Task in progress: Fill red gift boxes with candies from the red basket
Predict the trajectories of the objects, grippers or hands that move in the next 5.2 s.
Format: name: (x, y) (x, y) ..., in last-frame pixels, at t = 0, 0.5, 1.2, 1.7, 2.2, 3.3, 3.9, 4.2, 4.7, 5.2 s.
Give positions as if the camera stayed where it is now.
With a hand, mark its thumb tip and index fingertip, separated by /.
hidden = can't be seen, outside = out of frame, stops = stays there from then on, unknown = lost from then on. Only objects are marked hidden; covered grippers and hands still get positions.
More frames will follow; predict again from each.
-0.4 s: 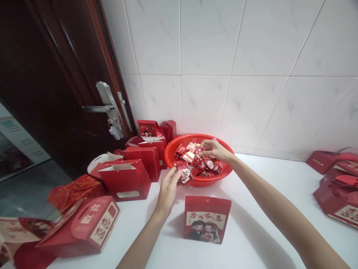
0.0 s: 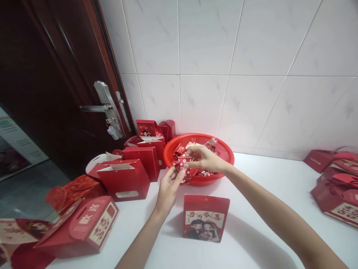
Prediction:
bunch of red wrapped candies: (183, 168) (184, 168) (184, 167) (185, 167) (183, 167) (183, 167) (178, 167) stops
left hand: (186, 169)/(186, 163) (185, 168)/(186, 164) (185, 168)/(186, 163) (185, 168)/(186, 164) (184, 168)/(185, 164) (184, 168)/(186, 164) (178, 165)/(179, 162) (176, 166)/(176, 165) stops
right hand: (183, 165)/(188, 160) (199, 179)/(187, 167) (200, 156)/(202, 154) (204, 154)/(208, 153) (194, 177)/(189, 175) (197, 162)/(194, 160) (192, 153)/(192, 152) (191, 149)/(192, 153) (191, 172)/(187, 164) (184, 163)/(186, 159)

